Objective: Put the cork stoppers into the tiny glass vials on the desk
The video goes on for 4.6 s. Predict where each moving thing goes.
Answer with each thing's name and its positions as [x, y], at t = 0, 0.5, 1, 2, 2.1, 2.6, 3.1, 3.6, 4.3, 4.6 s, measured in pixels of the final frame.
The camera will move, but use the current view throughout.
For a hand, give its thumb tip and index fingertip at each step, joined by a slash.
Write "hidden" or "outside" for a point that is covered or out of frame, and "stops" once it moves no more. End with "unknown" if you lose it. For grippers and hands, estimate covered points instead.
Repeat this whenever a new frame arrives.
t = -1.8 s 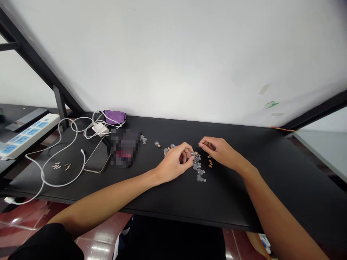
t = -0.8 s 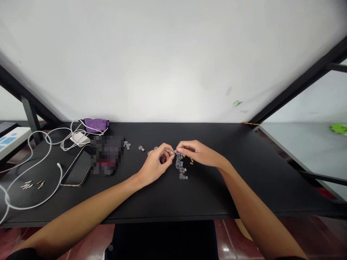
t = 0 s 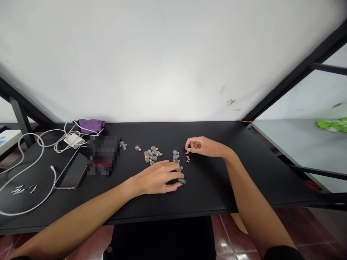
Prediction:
tiny glass vial: hidden hidden hidden [156, 153] [156, 153] [166, 153] [167, 153] [172, 167] hidden hidden
small cork stopper: hidden hidden hidden [161, 154] [161, 153] [179, 147] [180, 145] [186, 148] hidden hidden
left hand: [181, 183]/[185, 181] [179, 181]/[182, 180] [171, 170]/[173, 167] [160, 155]/[160, 156] [160, 156]/[159, 156] [168, 155]/[170, 155] [171, 154]/[169, 155] [177, 174]/[174, 173] [165, 153]/[165, 152] [155, 148]/[158, 147]
right hand: [187, 150]/[188, 151] [186, 151]/[188, 151] [187, 150]/[188, 150] [185, 149]/[186, 151] [184, 148]/[186, 150] [178, 146]/[181, 150] [179, 145]/[183, 149] [185, 147]/[188, 149] [185, 144]/[187, 148] [185, 142]/[187, 147]

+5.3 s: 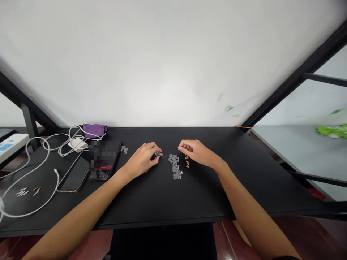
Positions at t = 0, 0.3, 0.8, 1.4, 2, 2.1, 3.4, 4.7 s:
tiny glass vial: [158, 154] [164, 155] [163, 161] [164, 165] [164, 165] [164, 165] hidden hidden
tiny glass vial: [146, 169] [146, 169] [146, 169] [146, 169] [145, 169] [147, 169] [167, 157] [163, 166]
small cork stopper: [162, 155] [167, 156] [185, 148] [189, 154] hidden hidden hidden hidden
left hand: [158, 156]/[162, 154] [164, 158]/[167, 157] [164, 163]/[165, 161] [158, 161]/[157, 157] [146, 172]/[147, 169] [146, 171]/[146, 172] [167, 161]/[168, 156] [163, 168]/[166, 166]
right hand: [178, 148]/[182, 153] [168, 156]/[171, 160] [181, 145]/[186, 148] [191, 157]/[193, 157] [188, 157]/[192, 158] [188, 155]/[192, 156] [169, 157]/[177, 163] [193, 160]/[197, 162]

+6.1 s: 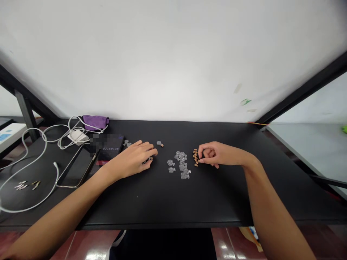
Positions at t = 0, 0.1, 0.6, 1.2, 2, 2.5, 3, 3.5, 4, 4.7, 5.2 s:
tiny glass vial: [150, 159] [152, 159] [169, 167] [167, 167] [172, 170] [172, 170] [172, 170] hidden hidden hidden hidden
tiny glass vial: hidden hidden hidden hidden [165, 152] [169, 155] [169, 157] hidden hidden hidden hidden
tiny glass vial: [159, 143] [159, 143] [159, 143] [159, 143] [159, 143] [159, 143] [160, 145] [169, 155] [167, 160] [169, 163] [172, 177]
small cork stopper: [162, 145] [162, 145] [162, 145] [162, 145] hidden hidden hidden [173, 154] [172, 159] [195, 151] hidden
left hand: [151, 158]/[154, 158] [152, 158]/[155, 159] [172, 171]/[174, 167] [170, 171]/[171, 167] [169, 155]/[169, 153] [171, 158]/[174, 155] [160, 147]/[165, 145] [171, 159]/[173, 155] [171, 163]/[171, 161] [169, 164]/[173, 162] [175, 183]/[176, 180]
right hand: [200, 162]/[203, 160] [200, 161]/[203, 160] [173, 165]/[178, 170] [183, 154]/[189, 159] [194, 147]/[197, 149] [195, 150]/[196, 151] [196, 145]/[197, 148] [176, 154]/[177, 158] [172, 157]/[177, 165] [197, 153]/[200, 155] [193, 154]/[198, 155]

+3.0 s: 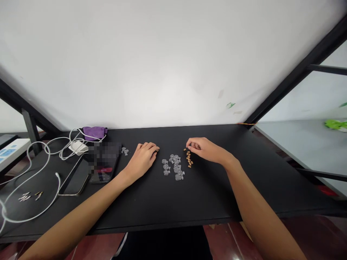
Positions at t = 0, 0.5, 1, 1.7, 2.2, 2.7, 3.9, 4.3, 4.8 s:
tiny glass vial: [156, 150] [163, 158] [161, 163] [163, 165] [167, 179] stops
small cork stopper: hidden [167, 157] [165, 162] [187, 153] hidden hidden hidden hidden hidden
left hand: [156, 152]/[160, 150] [165, 162]/[166, 158] [165, 165]/[165, 163] [163, 166]/[167, 164] [169, 184]/[171, 181] [171, 183]/[171, 177] [148, 153]/[148, 152] [160, 159]/[163, 155] [163, 164]/[164, 157]
right hand: [188, 148]/[190, 151] [169, 157]/[170, 161] [165, 160]/[170, 166] [189, 155]/[192, 157] [186, 156]/[191, 157] [185, 158]/[191, 158] [186, 153]/[193, 155] [173, 154]/[178, 158] [173, 151]/[179, 157]

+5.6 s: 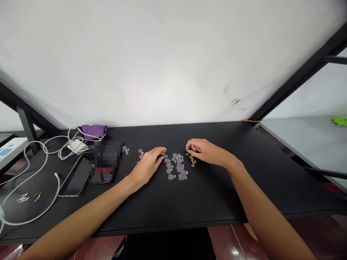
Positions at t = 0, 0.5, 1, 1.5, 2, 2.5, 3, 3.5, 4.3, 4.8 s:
tiny glass vial: hidden hidden [141, 161] [158, 163] [166, 164] [166, 161] [161, 155] [162, 156] [164, 158] [166, 158]
left hand: [163, 156]/[167, 151] [155, 153]/[159, 147] [145, 166]/[144, 164] [160, 162]/[159, 159] [169, 168]/[166, 163] [167, 162]/[164, 159] [163, 157]/[160, 155] [163, 157]/[160, 155] [165, 160]/[165, 157] [163, 160]/[163, 157]
right hand: [188, 151]/[189, 153] [188, 152]/[189, 154] [188, 150]/[190, 153] [183, 151]/[185, 155] [170, 166]/[174, 168] [182, 142]/[175, 142] [173, 153]/[168, 155] [172, 152]/[166, 155] [166, 157]/[169, 162] [188, 148]/[191, 150]

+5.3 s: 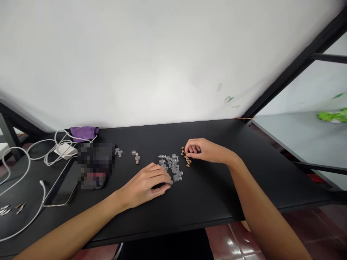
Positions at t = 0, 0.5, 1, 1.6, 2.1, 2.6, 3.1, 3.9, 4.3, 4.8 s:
tiny glass vial: [137, 157] [137, 157] [137, 157] [137, 157] [136, 158] [149, 155] [158, 166] [155, 165] [155, 171] [155, 173]
small cork stopper: [137, 162] [137, 162] [137, 162] [137, 162] [138, 163] [154, 155] [161, 166] [184, 153] [183, 156] hidden
left hand: [169, 186]/[173, 186] [153, 163]/[155, 162] [155, 163]/[157, 159] [136, 146]/[139, 146] [137, 159]/[142, 161] [150, 157]/[152, 156] [159, 169]/[160, 166] [157, 168]/[159, 164] [157, 174]/[156, 171] [135, 155]/[139, 154]
right hand: [187, 154]/[186, 154] [188, 155]/[186, 154] [184, 150]/[182, 150] [168, 157]/[160, 161] [170, 154]/[163, 157] [168, 153]/[162, 155] [160, 163]/[164, 167] [185, 156]/[185, 157] [185, 159]/[185, 159] [181, 156]/[183, 158]

